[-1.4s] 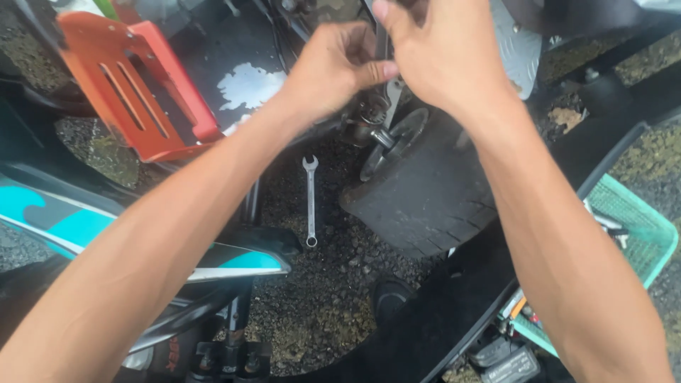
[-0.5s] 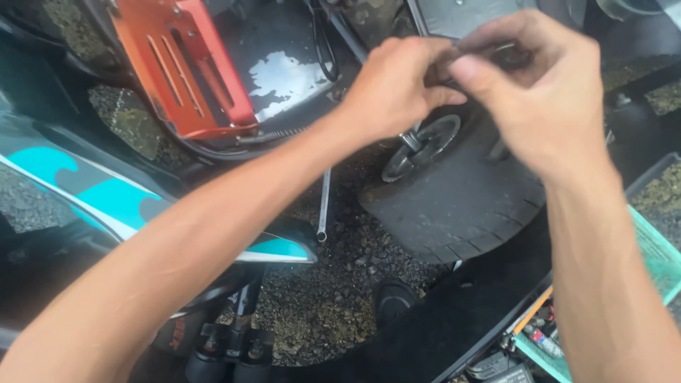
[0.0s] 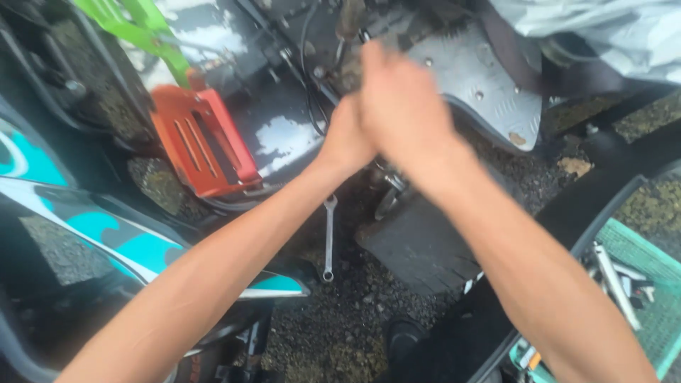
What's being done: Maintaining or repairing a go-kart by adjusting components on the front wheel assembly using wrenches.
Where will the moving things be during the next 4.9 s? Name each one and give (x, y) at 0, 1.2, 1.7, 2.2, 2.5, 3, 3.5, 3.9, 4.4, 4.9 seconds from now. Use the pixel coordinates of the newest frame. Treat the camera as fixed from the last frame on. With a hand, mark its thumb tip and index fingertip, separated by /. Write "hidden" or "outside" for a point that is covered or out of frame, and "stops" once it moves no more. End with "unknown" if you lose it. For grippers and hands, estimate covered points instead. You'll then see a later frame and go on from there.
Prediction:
dark double open-end wrench: hidden (512, 115) (499, 122) (446, 181) (417, 165) (433, 157) (426, 159) (426, 151) (431, 151) (431, 149)
left hand: (391, 122)/(392, 108) (390, 164)/(387, 150) (387, 161)/(378, 150) (384, 169)/(380, 161) (392, 158)/(386, 158) (387, 164)/(384, 159) (390, 161)/(388, 154) (377, 166)/(373, 159) stops
right hand: (376, 84)/(376, 62) (531, 86)/(525, 85) (515, 87)/(508, 86) (423, 142)/(414, 136) (396, 127)/(387, 118) (409, 116)/(401, 109) (402, 118)/(393, 114) (407, 112)/(398, 109) stops

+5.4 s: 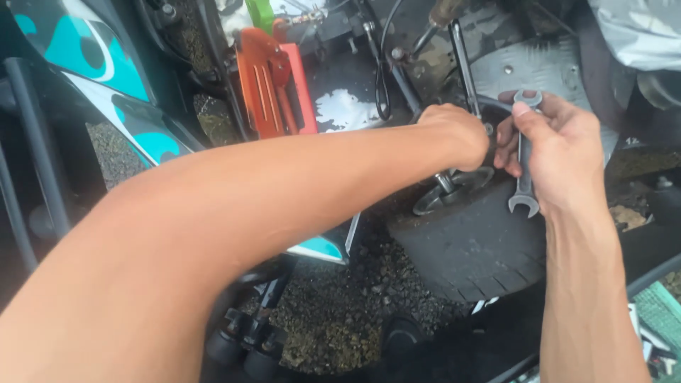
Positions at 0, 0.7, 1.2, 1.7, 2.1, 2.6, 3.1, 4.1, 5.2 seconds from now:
dark double open-end wrench: (526, 154) (521, 149) (521, 144) (520, 145) (526, 139) (524, 148) stops
left hand: (458, 157)/(461, 148) (447, 150)/(448, 140) (446, 153)/(443, 141) (444, 158)/(446, 146) (454, 148)/(453, 141) (448, 153)/(455, 141) (460, 150)/(457, 137) stops

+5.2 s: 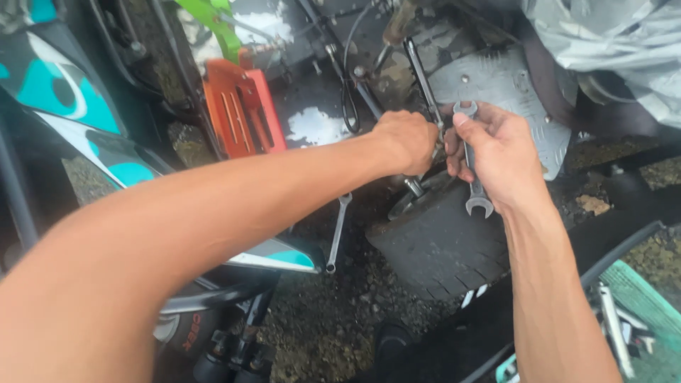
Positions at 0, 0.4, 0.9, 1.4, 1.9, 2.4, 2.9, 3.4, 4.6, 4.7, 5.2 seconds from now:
dark double open-end wrench: (471, 160) (477, 159) (477, 156) (477, 155) (477, 154) (489, 153) (490, 150) (482, 151) (347, 311) stops
left hand: (424, 159)/(420, 148) (421, 156)/(417, 151) (425, 158)/(425, 145) (423, 161)/(423, 141) (437, 158)/(434, 148) (422, 163)/(411, 155) (416, 164)/(416, 157) (417, 170)/(411, 157) (350, 147)/(360, 132) (351, 149)/(359, 136) (362, 146)/(358, 141)
right hand: (458, 116)/(445, 115) (458, 115)/(446, 114) (458, 115)/(446, 114) (460, 114)/(447, 114) (466, 113)/(452, 113) (477, 108)/(462, 110) (476, 109)/(463, 111) (475, 110)/(460, 108) (413, 171)/(426, 171) (411, 167)/(431, 172) (433, 175)/(437, 175)

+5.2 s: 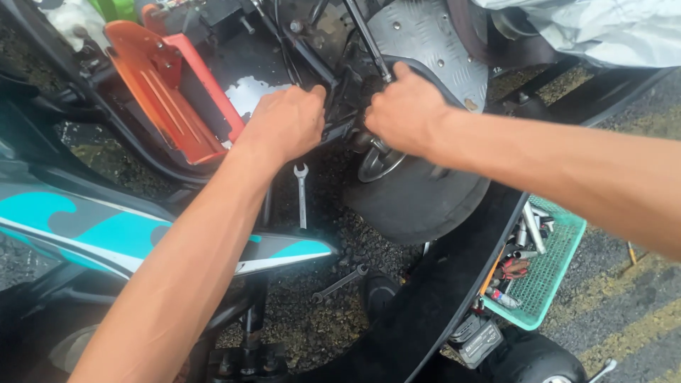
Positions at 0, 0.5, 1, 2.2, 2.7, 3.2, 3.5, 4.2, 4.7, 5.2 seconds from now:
dark double open-end wrench: (340, 283) (340, 283) (340, 283) (340, 283) (340, 283) (360, 249) (376, 222) (434, 121) (376, 75) (366, 86)
left hand: (318, 109)/(311, 105) (316, 109)/(307, 105) (316, 108)/(309, 104) (325, 112)/(312, 108) (330, 119)/(316, 111) (327, 114)/(314, 106) (325, 109)/(310, 103) (399, 101)/(433, 63) (323, 84)/(360, 67) (325, 86)/(355, 82)
right hand: (393, 125)/(394, 124) (369, 108)/(395, 119) (374, 119)/(388, 116) (389, 129)/(387, 121) (367, 188)/(369, 171) (345, 290)/(345, 289) (348, 287)/(349, 287) (421, 124)/(410, 118) (437, 97)/(430, 83) (432, 100)/(414, 92)

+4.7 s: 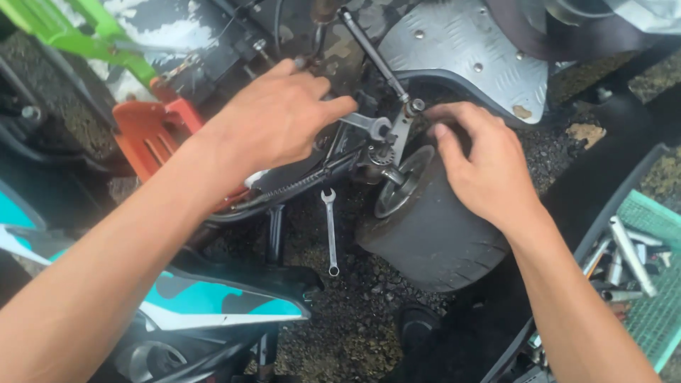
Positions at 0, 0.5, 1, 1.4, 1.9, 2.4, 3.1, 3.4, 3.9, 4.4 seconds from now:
dark double open-end wrench: (351, 118) (348, 128) (344, 120) (347, 120) (346, 135) (399, 196) (409, 114) (414, 73) (436, 67) (423, 68)
left hand: (304, 130)/(346, 105) (312, 128)/(347, 118) (303, 120)/(345, 107) (308, 125)/(348, 111) (312, 148)/(334, 129) (430, 198)/(403, 198) (443, 113)/(398, 135) (444, 81)/(410, 99) (389, 144)/(388, 124) (391, 133)/(379, 124)
right hand: (436, 132)/(429, 114) (430, 136)/(410, 126) (428, 138)/(409, 132) (430, 139)/(410, 131) (432, 140)/(411, 133) (442, 133)/(425, 130) (404, 144)/(397, 124) (400, 117)/(397, 114) (438, 83)/(426, 80) (430, 83)/(419, 80)

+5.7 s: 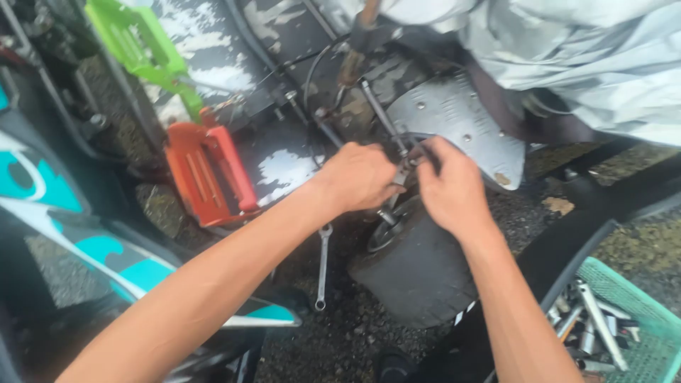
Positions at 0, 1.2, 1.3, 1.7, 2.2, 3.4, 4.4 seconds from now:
left hand: (396, 193)/(390, 176) (401, 191)/(380, 185) (401, 192)/(377, 182) (395, 195)/(382, 186) (386, 195)/(392, 179) (382, 198)/(398, 183) (401, 190)/(384, 185)

